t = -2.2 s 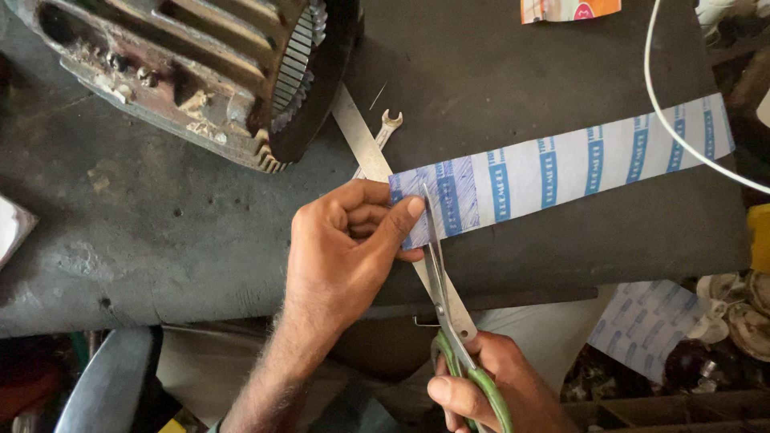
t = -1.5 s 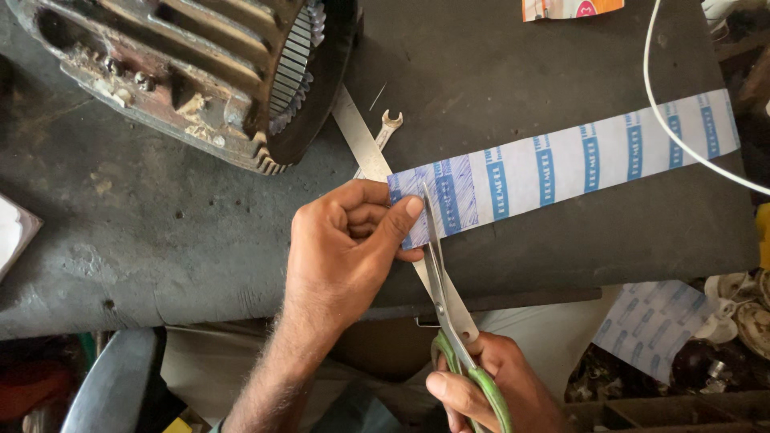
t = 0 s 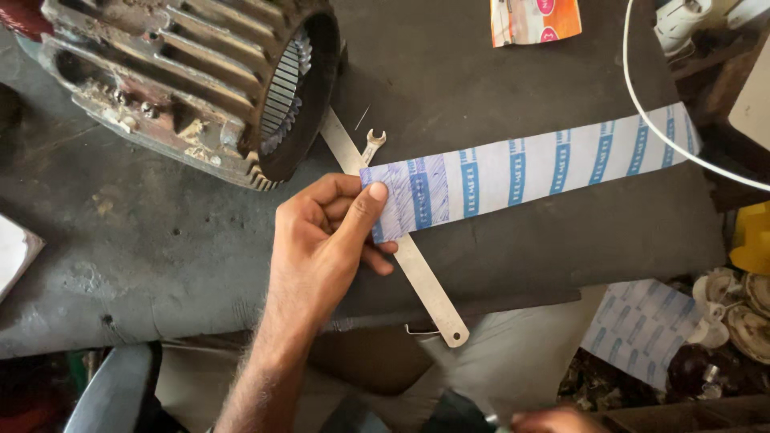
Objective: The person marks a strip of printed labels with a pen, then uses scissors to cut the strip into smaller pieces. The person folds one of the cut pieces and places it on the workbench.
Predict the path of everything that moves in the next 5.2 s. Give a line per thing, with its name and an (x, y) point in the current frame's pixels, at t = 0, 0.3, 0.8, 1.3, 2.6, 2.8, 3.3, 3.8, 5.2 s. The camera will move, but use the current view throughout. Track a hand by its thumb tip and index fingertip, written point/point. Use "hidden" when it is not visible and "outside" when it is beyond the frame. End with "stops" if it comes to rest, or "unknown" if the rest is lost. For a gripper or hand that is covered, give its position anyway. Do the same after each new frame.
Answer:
green-handled scissors: (481, 411) (581, 381) (436, 339) (433, 301) (479, 278) (599, 158) (561, 103) (591, 89) (421, 314)
long blue-and-white label strip: (535, 168) (546, 167) (553, 170) (557, 189) (573, 171) (643, 180) (641, 149) (660, 155) (528, 181)
small blue label piece: hidden hidden hidden hidden (400, 198) (406, 190) (395, 186) (384, 181) (384, 181)
left hand: (378, 189)/(387, 195) (383, 186)/(385, 193) (391, 188)/(395, 198) (404, 197)/(407, 211) (399, 183)/(403, 198) (408, 185)/(402, 191) (456, 152)/(441, 133) (551, 119)/(527, 92) (394, 202)/(392, 193)
right hand: (535, 394)/(517, 370) (497, 381)/(498, 352) (429, 388)/(427, 370) (429, 360)/(428, 362) (457, 344)/(462, 332) (547, 210)/(559, 198) (551, 135)/(556, 162) (584, 97)/(565, 135) (406, 366)/(410, 370)

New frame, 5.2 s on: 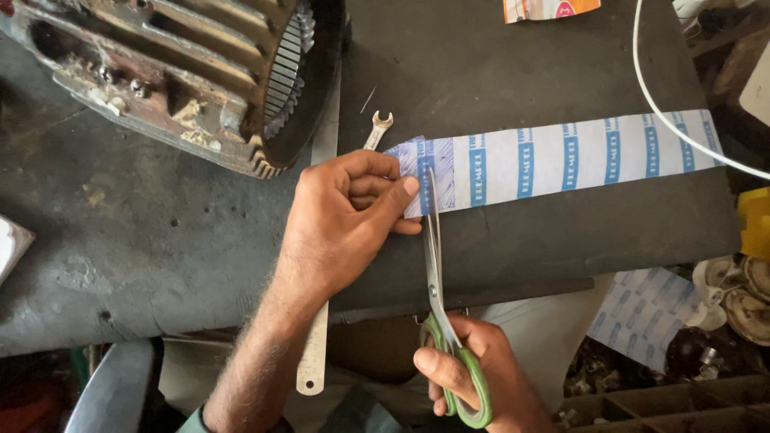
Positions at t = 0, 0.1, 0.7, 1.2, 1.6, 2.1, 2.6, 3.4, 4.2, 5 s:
green-handled scissors: (436, 301) (436, 301) (436, 301) (435, 301) (434, 286) (435, 279) (441, 266) (548, 185) (543, 122) (484, 320)
long blue-and-white label strip: (559, 158) (558, 158) (561, 157) (563, 155) (567, 153) (569, 147) (572, 141) (576, 141) (614, 132) (574, 121)
left hand: (412, 182)/(408, 174) (410, 181)/(408, 173) (407, 181)/(405, 171) (408, 182)/(406, 170) (409, 182)/(406, 171) (409, 181)/(406, 171) (406, 184)/(406, 174) (385, 159)/(377, 149) (463, 173)/(421, 86) (442, 161)/(435, 155)
right hand: (422, 354)/(424, 358) (421, 352)/(425, 359) (418, 352)/(426, 356) (409, 347)/(423, 352) (419, 338)/(424, 348) (414, 329)/(423, 342) (431, 311)/(442, 334) (508, 239)/(525, 240) (512, 169)/(521, 191) (492, 385)/(490, 384)

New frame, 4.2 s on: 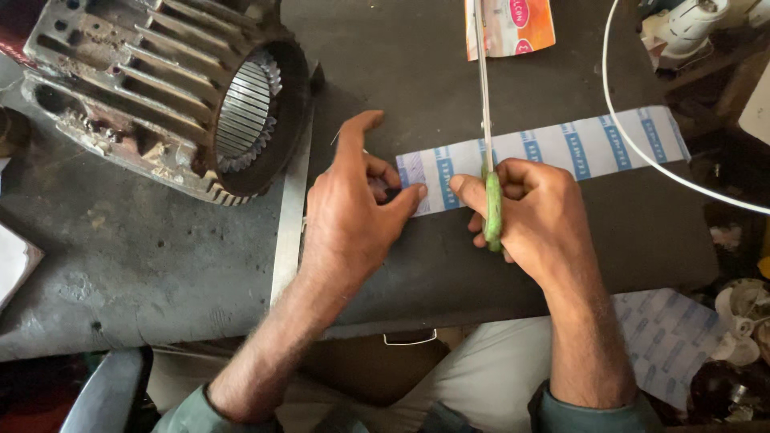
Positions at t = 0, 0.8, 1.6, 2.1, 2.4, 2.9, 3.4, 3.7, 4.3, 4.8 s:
green-handled scissors: (488, 144) (452, 331) (430, 293) (429, 296) (429, 294) (431, 297) (423, 283) (415, 267) (421, 272) (504, 133)
long blue-and-white label strip: (547, 153) (514, 144) (512, 151) (514, 156) (513, 153) (516, 156) (516, 149) (518, 142) (540, 134) (540, 134)
left hand: (415, 192)/(371, 116) (390, 182)/(390, 176) (386, 184)/(391, 177) (387, 185)/(391, 178) (384, 184)/(389, 177) (385, 185)/(390, 177) (383, 184)/(390, 179) (380, 182)/(386, 177) (376, 181)/(384, 179) (377, 189)/(385, 182)
right hand: (461, 188)/(475, 209) (459, 399)/(462, 400) (432, 345)/(443, 363) (430, 345)/(440, 364) (429, 345)/(440, 363) (424, 347)/(435, 357) (418, 337)/(431, 350) (412, 316)/(426, 334) (413, 322)/(426, 330) (532, 201)/(548, 170)

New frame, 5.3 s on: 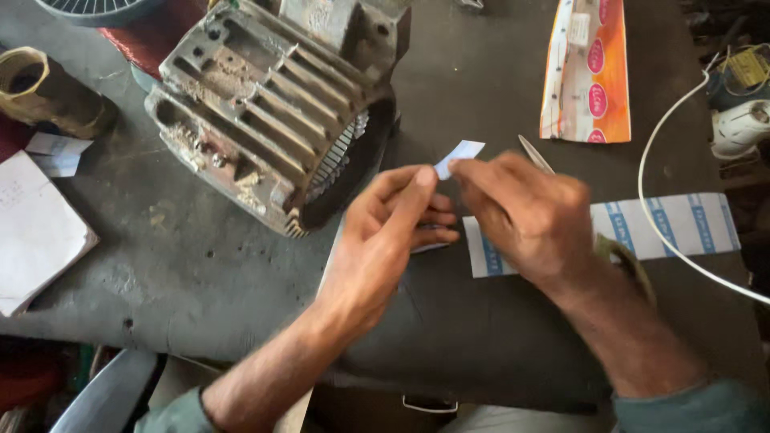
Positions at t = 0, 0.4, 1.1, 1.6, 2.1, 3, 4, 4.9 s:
small blue label piece: (457, 160) (517, 147) (514, 162) (517, 160) (507, 170) (522, 178) (523, 183) (486, 189)
left hand: (427, 187)/(438, 185) (482, 178)/(488, 173) (468, 160)/(479, 158) (477, 174)/(478, 158) (472, 171)/(467, 143) (479, 175)/(492, 173) (480, 180)/(486, 186) (480, 172)/(478, 160)
right hand: (461, 179)/(459, 158) (503, 167)/(513, 131) (505, 177)/(507, 155) (513, 175)/(520, 145) (496, 190)/(501, 147) (508, 182)/(501, 167) stops

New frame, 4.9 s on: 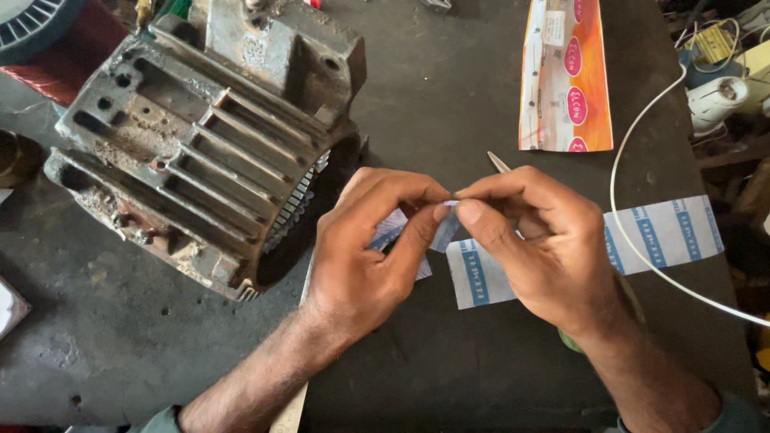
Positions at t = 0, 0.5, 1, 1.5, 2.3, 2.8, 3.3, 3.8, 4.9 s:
small blue label piece: (446, 226) (454, 234) (456, 232) (457, 237) (452, 242) (490, 202) (493, 208) (488, 217) (491, 195)
left hand: (437, 211)/(434, 196) (442, 216)/(446, 204) (442, 217)/(445, 198) (445, 219)/(451, 203) (446, 214)/(453, 209) (444, 215)/(450, 192) (442, 227)/(453, 210) (441, 231)/(449, 216) (438, 214)/(450, 200)
right hand: (469, 218)/(465, 199) (464, 219)/(466, 195) (483, 207)/(465, 200) (476, 219)/(474, 204) (471, 226)/(467, 210) (483, 205)/(495, 185) (476, 221)/(477, 194) (470, 227)/(472, 201) (469, 204)/(474, 181)

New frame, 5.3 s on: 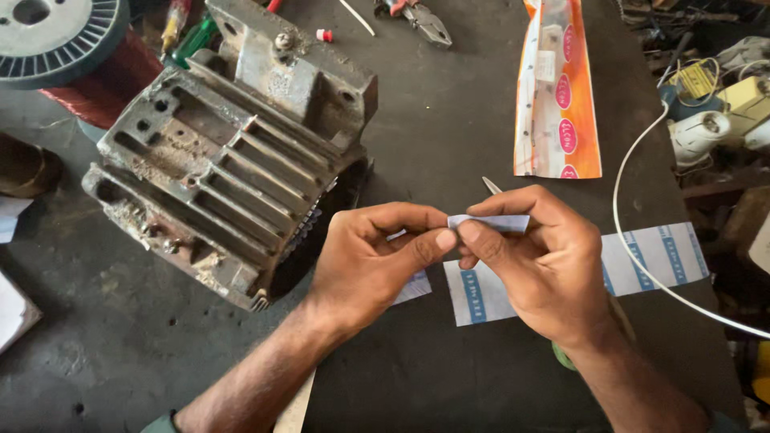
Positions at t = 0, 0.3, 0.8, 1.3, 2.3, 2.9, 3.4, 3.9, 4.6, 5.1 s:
small steel wrench: hidden hidden hidden hidden (353, 321) (413, 315) (511, 213) (506, 186) (484, 197) (496, 198)
small blue label piece: (488, 224) (489, 228) (462, 240) (463, 254) (425, 192) (428, 192) (432, 205) (429, 200) stops
left hand: (448, 238)/(454, 227) (451, 236)/(454, 224) (449, 239)/(452, 220) (454, 244)/(453, 222) (420, 198)/(414, 185) (422, 211)/(419, 193) (436, 241)/(442, 225) (439, 247)/(439, 225) (436, 246)/(440, 226) (434, 243)/(439, 222)
right hand: (473, 232)/(474, 214) (477, 233)/(480, 218) (473, 248)/(473, 220) (480, 240)/(477, 224) (403, 310)/(388, 299) (442, 311)/(437, 285) (488, 216)/(493, 193) (496, 201)/(489, 188) (490, 218)/(497, 181) (495, 211)/(492, 194)

